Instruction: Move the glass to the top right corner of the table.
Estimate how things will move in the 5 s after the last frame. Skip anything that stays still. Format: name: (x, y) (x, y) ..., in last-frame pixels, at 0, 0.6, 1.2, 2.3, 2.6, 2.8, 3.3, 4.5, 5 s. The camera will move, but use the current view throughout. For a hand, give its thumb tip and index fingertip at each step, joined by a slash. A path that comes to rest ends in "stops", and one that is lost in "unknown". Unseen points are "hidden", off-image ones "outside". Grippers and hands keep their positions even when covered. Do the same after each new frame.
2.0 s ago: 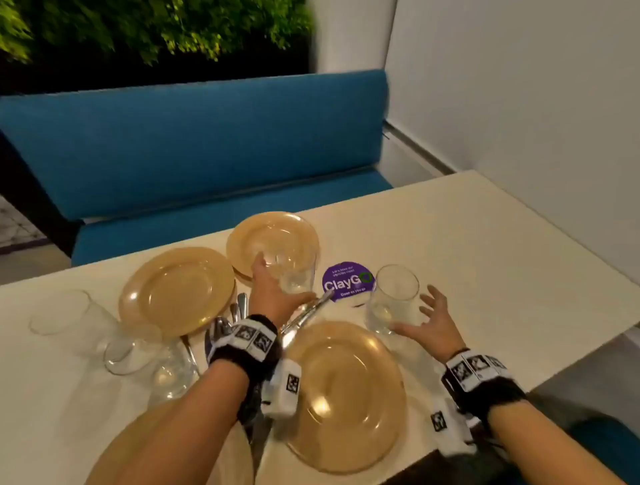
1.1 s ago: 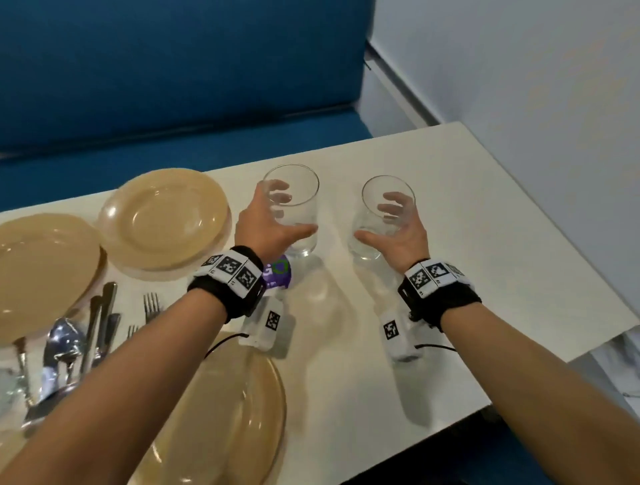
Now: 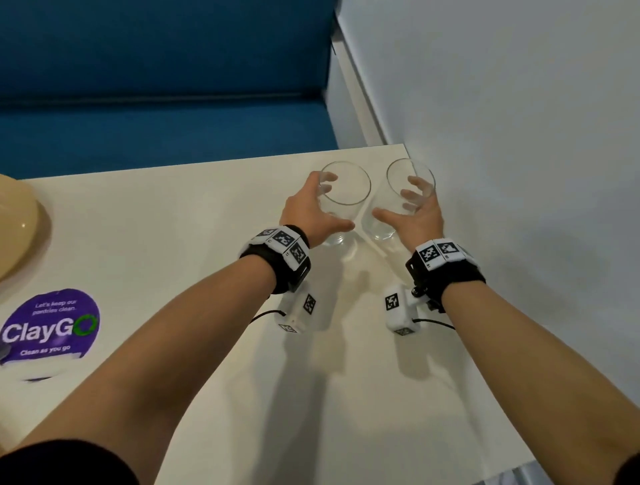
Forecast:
clear drinking glass: (342, 200) (350, 189) stops
clear drinking glass: outside outside outside outside outside outside outside (316, 261) (369, 241)
clear drinking glass: outside outside outside outside outside outside outside (393, 272) (419, 236)
left hand: (354, 223)/(335, 182) (363, 210)/(339, 173) (308, 227)/(278, 190) outside outside outside outside (334, 286)/(307, 237) (380, 262)/(345, 219)
right hand: (373, 212)/(407, 181) (373, 202)/(405, 173) (348, 256)/(387, 233) outside outside outside outside (368, 275)/(408, 243) (396, 242)/(437, 215)

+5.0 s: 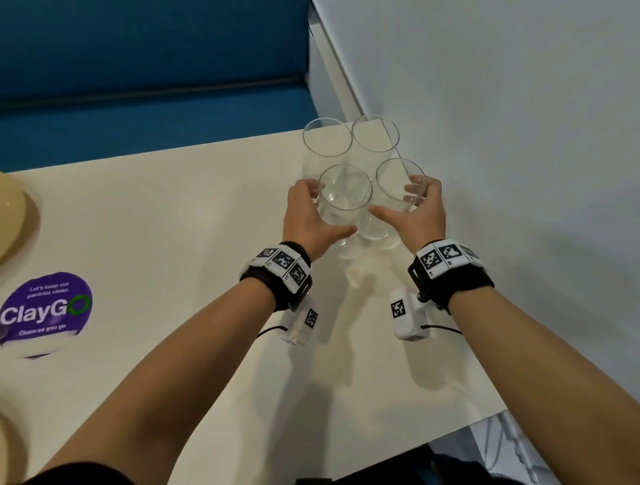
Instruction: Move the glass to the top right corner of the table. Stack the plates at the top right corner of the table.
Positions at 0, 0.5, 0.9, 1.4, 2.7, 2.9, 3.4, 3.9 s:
tan plate: (10, 215) (10, 215) (10, 215) (10, 215) outside (23, 170) outside outside
left hand: (356, 227)/(321, 188) (356, 218)/(319, 180) (351, 219)/(316, 180) (218, 253)/(185, 220) outside outside outside outside
right hand: (371, 207)/(410, 179) (368, 201)/(404, 174) (366, 204)/(401, 174) (285, 271)/(319, 246) outside/(11, 249) (41, 204)/(17, 210) outside outside

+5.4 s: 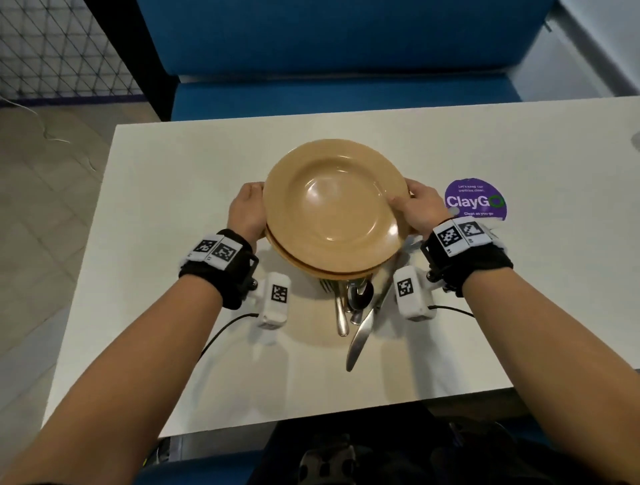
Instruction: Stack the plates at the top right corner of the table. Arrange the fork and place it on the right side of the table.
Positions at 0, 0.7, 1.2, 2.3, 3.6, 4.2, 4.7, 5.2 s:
tan plate: (336, 208) (623, 191) outside outside hidden hidden hidden outside
tan plate: (336, 204) (619, 189) outside outside hidden hidden hidden outside
tan plate: (334, 213) (534, 204) outside outside hidden hidden hidden outside
tan plate: (333, 218) (590, 198) outside outside hidden hidden hidden outside
metal fork: hidden hidden hidden hidden hidden (366, 197) (356, 210) (359, 215)
metal table knife: (405, 237) (405, 237) (405, 237) (405, 237) (405, 237) (427, 234) (426, 253) (468, 234)
left hand: (261, 184)/(274, 191) (503, 177)/(490, 175) (638, 213)/(614, 208) outside (391, 224)/(387, 213) (372, 196)/(388, 207) (362, 208)/(376, 220) (365, 211)/(378, 223)
right hand: (390, 193)/(394, 178) (595, 202)/(597, 180) outside outside (421, 228)/(412, 229) (414, 224)/(403, 219) (426, 249)/(419, 245) (456, 245)/(453, 240)

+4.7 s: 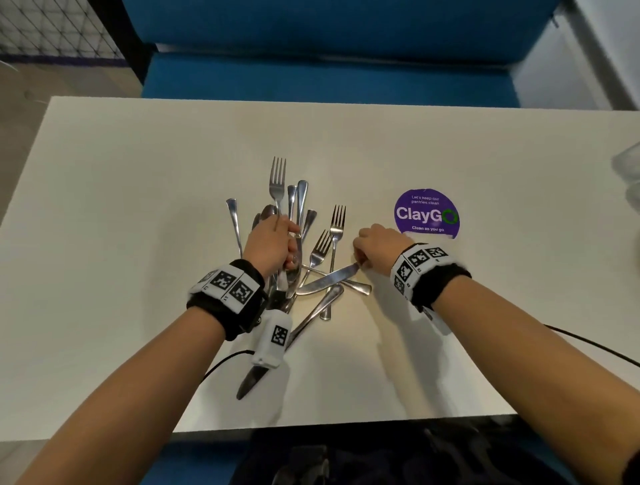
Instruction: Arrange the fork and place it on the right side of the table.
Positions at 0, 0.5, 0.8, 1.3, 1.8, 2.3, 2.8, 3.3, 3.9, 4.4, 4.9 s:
metal fork: (279, 218) (282, 224) (301, 230) (304, 261) (304, 237) (289, 218) (255, 225) (250, 247) (250, 245) (223, 229) (207, 247)
metal fork: (332, 260) (332, 260) (332, 260) (335, 258) (377, 214) (300, 213) (258, 225) (253, 246) (253, 245) (225, 229) (209, 247)
metal fork: (305, 275) (305, 275) (305, 275) (305, 275) (305, 275) (305, 275) (305, 275) (305, 275) (328, 260) (237, 225) (220, 241)
metal table knife: (352, 270) (393, 256) (390, 268) (349, 267) stops
metal table knife: (292, 338) (292, 338) (292, 338) (292, 338) (292, 338) (292, 338) (292, 338) (292, 338) (292, 338) (292, 338) (306, 358)
metal spoon: (325, 275) (325, 275) (325, 275) (325, 275) (325, 275) (325, 275) (311, 275) (277, 292) (284, 287) stops
left hand: (287, 216)/(299, 231) (290, 219)/(303, 234) (302, 234)/(312, 243) (313, 270)/(318, 265) (317, 239)/(323, 245) (290, 224)/(309, 226) (268, 229)/(281, 241) (266, 249)/(263, 265) (254, 247)/(264, 254) (218, 228)/(236, 231) (221, 241)/(222, 256)
right hand: (363, 262)/(358, 257) (393, 262)/(394, 255) (386, 271)/(400, 257) (332, 263)/(339, 271) (372, 216)/(374, 213) (291, 230)/(292, 223) (332, 283)/(337, 279) (277, 295)/(290, 291) (318, 257)/(323, 258) (216, 228)/(226, 219) (312, 312)/(334, 292)

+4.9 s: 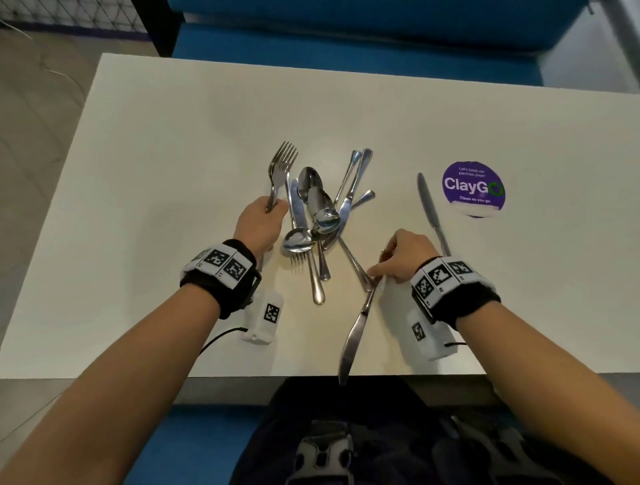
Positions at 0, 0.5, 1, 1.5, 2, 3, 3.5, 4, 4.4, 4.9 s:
metal fork: (271, 203) (274, 208) (272, 174) (254, 181) (268, 146) (303, 131) (391, 121) outside outside outside
metal fork: (272, 203) (275, 208) (273, 174) (255, 181) (269, 146) (304, 131) (393, 121) outside outside outside
metal fork: (273, 203) (273, 207) (274, 179) (256, 186) (272, 154) (302, 140) (379, 132) (589, 156) outside outside
metal fork: (293, 220) (293, 220) (291, 212) (265, 207) (294, 176) (319, 145) (382, 135) (594, 159) outside outside
metal table knife: (365, 312) (380, 270) (379, 260) stops
left hand: (285, 198)/(284, 212) (287, 206)/(288, 215) (297, 196)/(280, 200) (268, 198)/(257, 207) (293, 157)/(292, 170) (297, 130)/(321, 146) (369, 135)/(386, 153) (553, 152)/(559, 163) (633, 172)/outside outside
right hand: (367, 271)/(386, 255) (401, 226)/(413, 218) (324, 204)/(330, 194) (303, 200)/(305, 189) (295, 150)/(300, 152) (312, 181)/(314, 187) (366, 170)/(366, 171) (541, 186)/(552, 188) (621, 197)/(617, 193) (637, 212)/(634, 216)

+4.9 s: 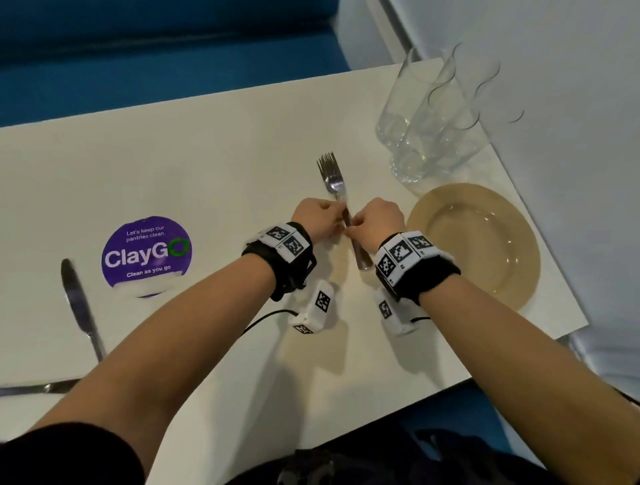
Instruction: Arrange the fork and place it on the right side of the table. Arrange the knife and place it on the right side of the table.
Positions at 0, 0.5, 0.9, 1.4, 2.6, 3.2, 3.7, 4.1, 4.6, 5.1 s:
metal fork: (345, 212) (360, 206) (370, 203) (373, 202) (258, 254) (258, 254) hidden hidden hidden hidden
metal fork: (345, 212) (360, 206) (370, 203) (373, 202) (258, 254) (258, 254) hidden hidden hidden hidden
metal fork: (345, 212) (360, 206) (370, 203) (373, 202) (258, 254) (258, 254) hidden hidden hidden hidden
metal fork: (345, 212) (360, 206) (370, 203) (373, 202) (258, 254) (258, 254) hidden hidden hidden hidden
metal table knife: (86, 320) (86, 320) (86, 320) (86, 320) (89, 332) (58, 305) outside outside outside outside
metal table knife: (40, 389) (40, 389) (40, 389) (40, 389) (75, 376) outside outside outside outside outside
left hand: (346, 201)/(352, 219) (364, 209)/(346, 199) (358, 209)/(368, 207) (367, 211)/(377, 221) (19, 382)/(34, 363) outside outside outside outside outside
right hand: (345, 227)/(350, 230) (372, 218)/(371, 217) (380, 218)/(375, 220) (386, 216)/(383, 219) (88, 347)/(114, 333) (55, 315)/(65, 317) outside outside outside outside

